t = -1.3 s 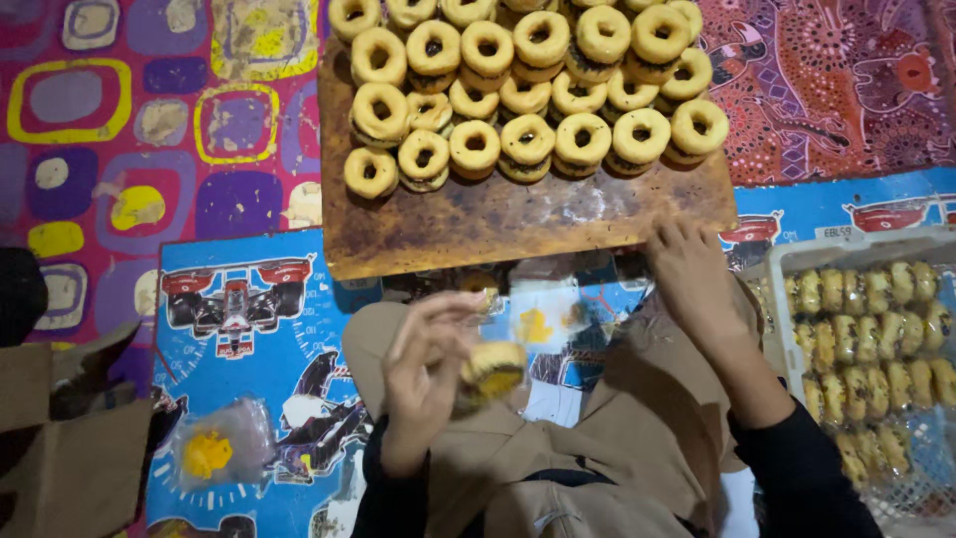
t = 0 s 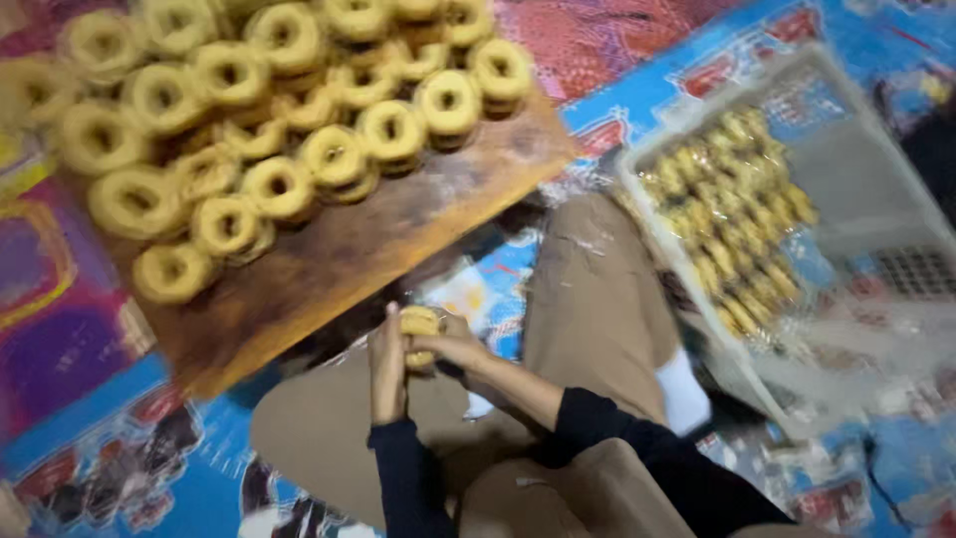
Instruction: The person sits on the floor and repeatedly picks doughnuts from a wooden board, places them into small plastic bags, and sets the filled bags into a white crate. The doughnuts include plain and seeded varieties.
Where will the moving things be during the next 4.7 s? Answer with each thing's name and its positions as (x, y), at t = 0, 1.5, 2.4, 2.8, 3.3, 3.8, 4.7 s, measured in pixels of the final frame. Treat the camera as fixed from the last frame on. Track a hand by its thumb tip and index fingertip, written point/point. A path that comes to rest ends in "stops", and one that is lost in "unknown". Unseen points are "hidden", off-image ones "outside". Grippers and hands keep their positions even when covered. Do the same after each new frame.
sprinkle-topped doughnut: (134, 202) (134, 202) (134, 202) (130, 236) (296, 368) (438, 421) (378, 421)
small clear bag with yellow logo: hidden hidden (203, 441) (192, 418) (248, 400) (422, 470) (364, 440)
left hand: (391, 302)/(409, 311) (349, 388)/(305, 383) (175, 444)/(195, 409) (160, 450)/(184, 399) (237, 413)/(221, 360) (370, 429)/(362, 426) (297, 399)/(301, 406)
right hand: (409, 344)/(409, 316) (427, 320)/(430, 304) (263, 445)/(232, 395) (108, 270)/(103, 219) (308, 425)/(272, 350) (388, 426)/(347, 378) (408, 400)/(369, 361)

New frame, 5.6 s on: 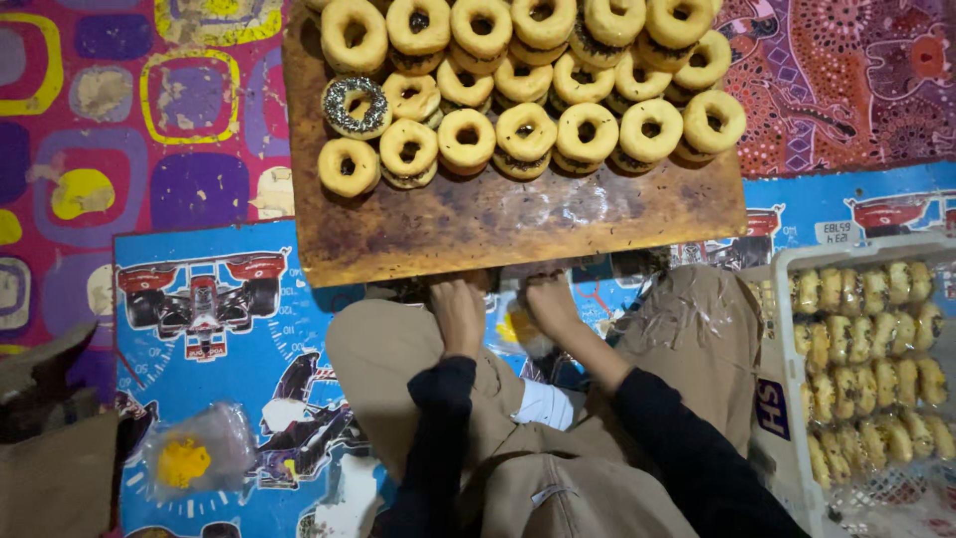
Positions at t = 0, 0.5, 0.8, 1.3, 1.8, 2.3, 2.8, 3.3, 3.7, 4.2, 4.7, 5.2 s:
sprinkle-topped doughnut: (356, 105) (356, 105) (356, 105) (435, 278) (435, 330) (640, 465) (651, 454) (555, 462) (442, 325) (466, 294) (469, 298) hidden
small clear bag with yellow logo: hidden (488, 307) (283, 314) (332, 282) (421, 342) (643, 486) (673, 491) (564, 476) (443, 328) (466, 294) (469, 298) hidden
small clear bag with yellow logo: hidden hidden hidden hidden hidden hidden hidden hidden hidden hidden (578, 317) (481, 281)
left hand: (473, 282)/(464, 284) (468, 369)/(425, 300) (242, 320)/(251, 304) (302, 290)/(320, 260) (451, 333)/(392, 283) (585, 449)/(564, 422) (604, 473)/(608, 460) (527, 416)/(520, 396) (414, 337)/(411, 339) (454, 284)/(440, 293) (603, 361)/(605, 339) (444, 276)/(458, 265)
right hand: (532, 302)/(532, 297) (481, 388)/(482, 312) (367, 174)/(393, 115) (443, 300)/(461, 260) (495, 353)/(496, 317) (623, 441)/(623, 432) (653, 489)/(636, 452) (666, 311)/(667, 293) (475, 323)/(470, 331) (528, 309)/(535, 288) (577, 354)/(569, 323) (687, 126)/(744, 110)

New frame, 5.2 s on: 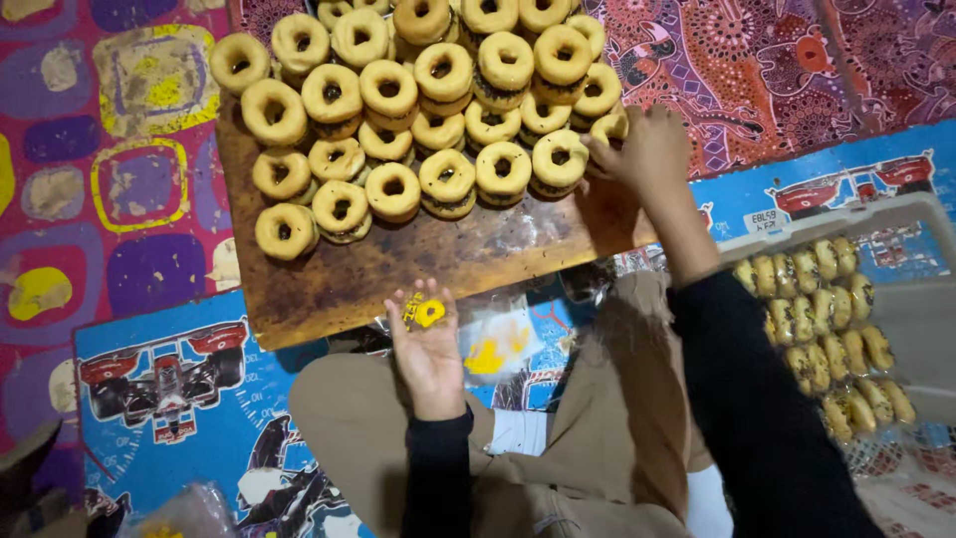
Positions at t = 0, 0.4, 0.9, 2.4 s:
small clear bag with yellow logo: (424, 311) (408, 286) (410, 314) (402, 371)
sprinkle-topped doughnut: (611, 138) (583, 208) (425, 315) (403, 368)
left hand: (388, 311)/(401, 299) (369, 287)/(396, 261) (417, 317)/(412, 274) (387, 388)/(379, 395)
right hand: (581, 148)/(626, 128) (575, 221)/(621, 164) (460, 358)/(468, 283) (434, 369)/(437, 386)

